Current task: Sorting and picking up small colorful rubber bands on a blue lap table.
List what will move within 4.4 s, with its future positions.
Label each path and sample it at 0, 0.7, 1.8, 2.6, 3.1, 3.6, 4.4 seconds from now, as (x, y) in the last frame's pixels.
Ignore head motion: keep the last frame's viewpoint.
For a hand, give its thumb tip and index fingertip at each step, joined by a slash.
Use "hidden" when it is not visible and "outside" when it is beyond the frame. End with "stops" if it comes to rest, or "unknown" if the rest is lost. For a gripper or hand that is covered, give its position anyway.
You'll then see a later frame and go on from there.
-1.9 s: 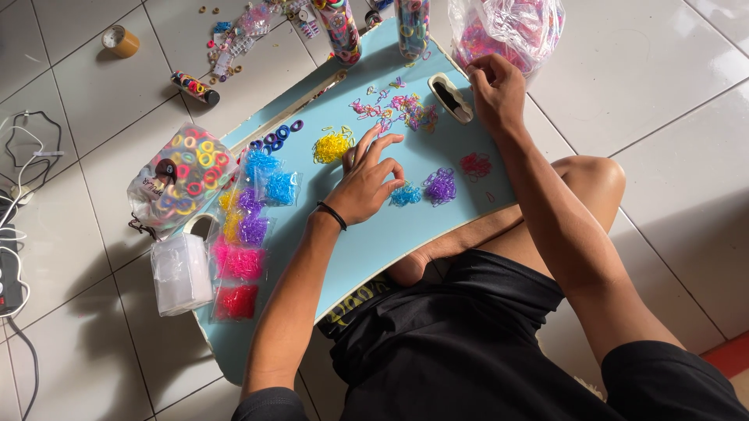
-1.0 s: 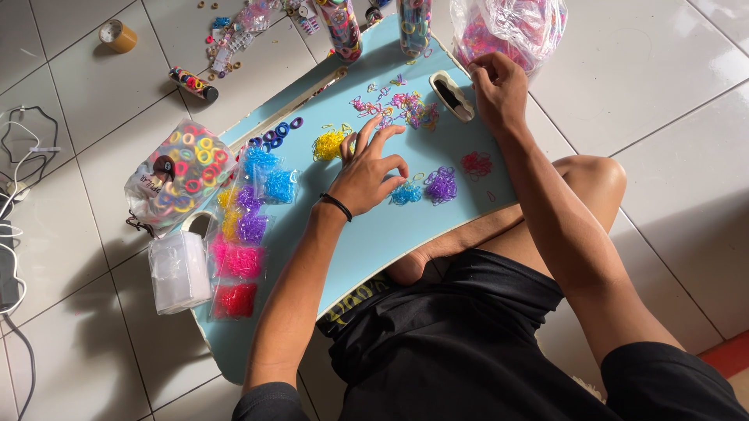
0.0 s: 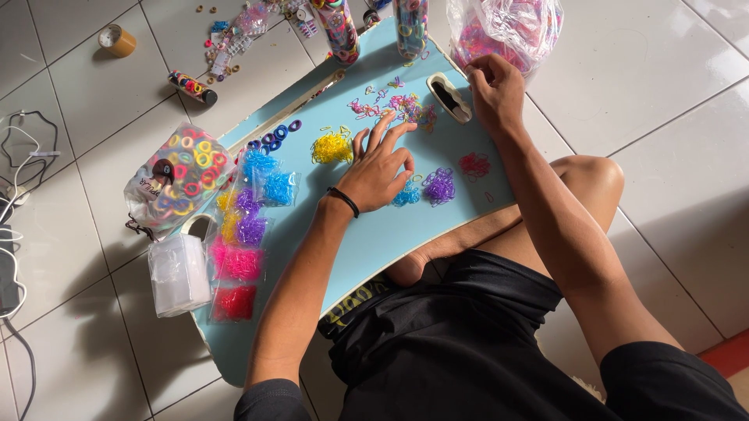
left hand: (405, 171)/(402, 175) (407, 187)/(397, 189) (403, 188)/(406, 190) (405, 187)/(401, 193) (404, 189)/(401, 190) (406, 168)/(402, 176) (415, 167)/(408, 172)

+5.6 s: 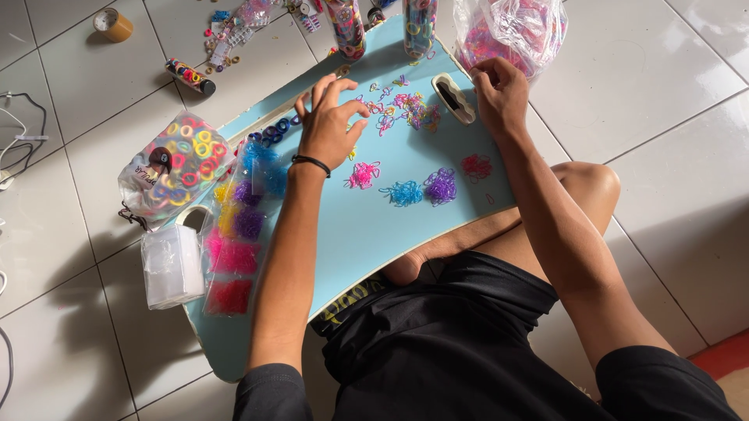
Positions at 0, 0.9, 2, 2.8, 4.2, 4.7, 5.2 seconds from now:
left hand: (363, 123)/(363, 123) (379, 103)/(378, 105) (380, 99)/(379, 102) (380, 104)/(374, 108) (367, 145)/(362, 123) (351, 135)/(355, 136) (357, 142)/(356, 131)

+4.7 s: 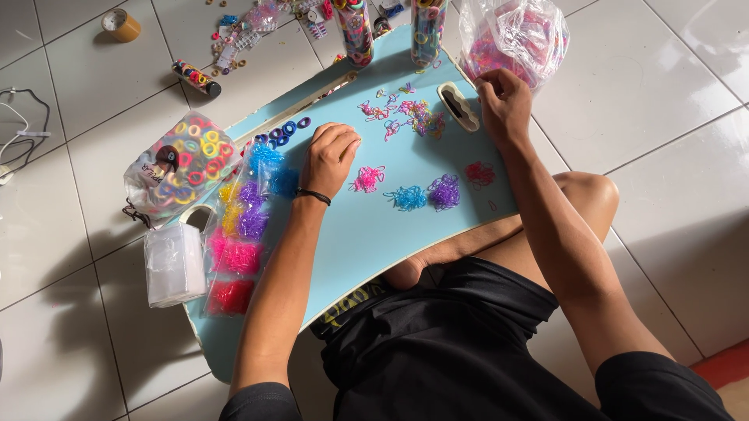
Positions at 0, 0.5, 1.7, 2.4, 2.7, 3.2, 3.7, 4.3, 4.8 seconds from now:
left hand: (356, 139)/(359, 140) (360, 146)/(361, 135) (357, 146)/(362, 132) (356, 144)/(361, 130) (350, 140)/(359, 128) (328, 127)/(337, 113) stops
right hand: (483, 87)/(476, 86) (475, 93)/(468, 91) (443, 115)/(440, 111) (449, 109)/(448, 105) (424, 146)/(422, 140) (350, 137)/(347, 132) (458, 110)/(451, 105) (447, 111)/(441, 107) (425, 125)/(424, 121)

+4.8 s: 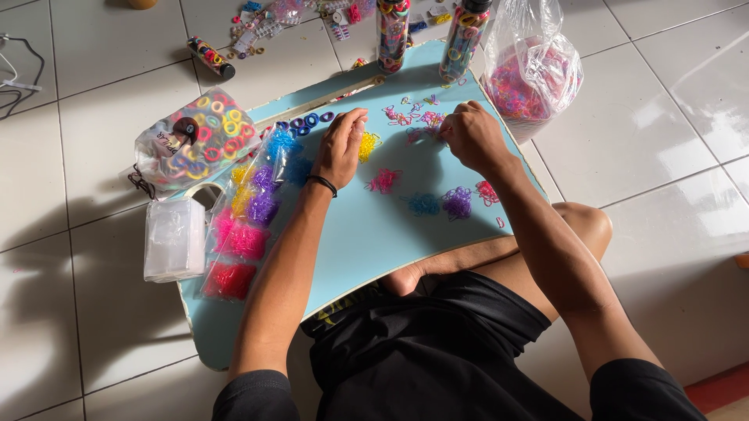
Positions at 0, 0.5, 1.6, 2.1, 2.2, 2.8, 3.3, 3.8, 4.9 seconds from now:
small pink rubber band: hidden hidden hidden hidden (450, 134) (446, 136) (439, 165) (438, 170) (455, 178)
left hand: (360, 124)/(367, 111) (360, 126)/(367, 112) (361, 125)/(367, 111) (360, 125)/(367, 112) (359, 125)/(366, 111) (365, 129)/(371, 115) (440, 170)/(443, 157) (436, 167)/(434, 168) (421, 194)/(415, 195)
right hand: (441, 137)/(441, 133) (447, 125)/(444, 124) (453, 127)/(450, 124) (447, 137)/(450, 133) (451, 134)/(451, 131) (454, 131)/(448, 134) (443, 168)/(439, 174) (444, 172)/(437, 178) (455, 178)/(454, 176)

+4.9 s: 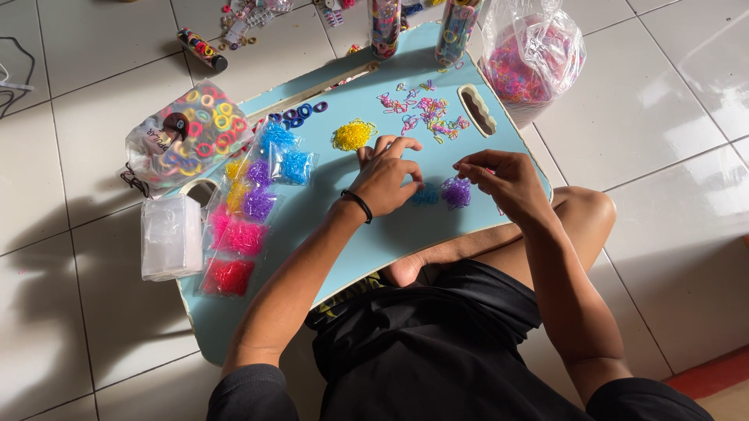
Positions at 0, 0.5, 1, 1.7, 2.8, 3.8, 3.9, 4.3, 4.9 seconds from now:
left hand: (422, 185)/(415, 186) (415, 165)/(416, 159) (392, 143)/(394, 134) (351, 116)/(360, 104) stops
right hand: (457, 167)/(455, 166) (466, 184)/(459, 178) (482, 142)/(477, 136) (420, 119)/(411, 116) (426, 139)/(415, 131) (408, 133)/(406, 126) (412, 133)/(405, 132) (416, 136)/(408, 132) (420, 134)/(411, 128)

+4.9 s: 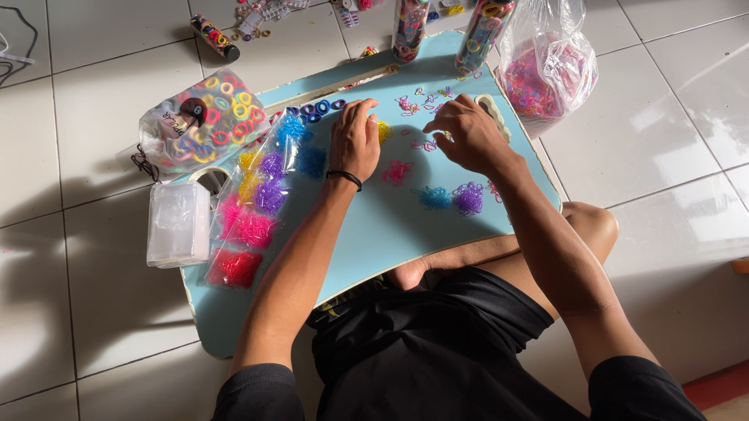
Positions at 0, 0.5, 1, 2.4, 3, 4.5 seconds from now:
small pink rubber band: (418, 144) (418, 143) (402, 164) hidden hidden hidden
left hand: (372, 116)/(377, 104) (371, 115)/(377, 103) (370, 115)/(376, 103) (391, 166)/(397, 161) (396, 160)/(394, 162) (471, 152)/(463, 148)
right hand: (435, 137)/(427, 131) (417, 145)/(422, 142) (401, 164)/(402, 163) (533, 142)/(526, 136) stops

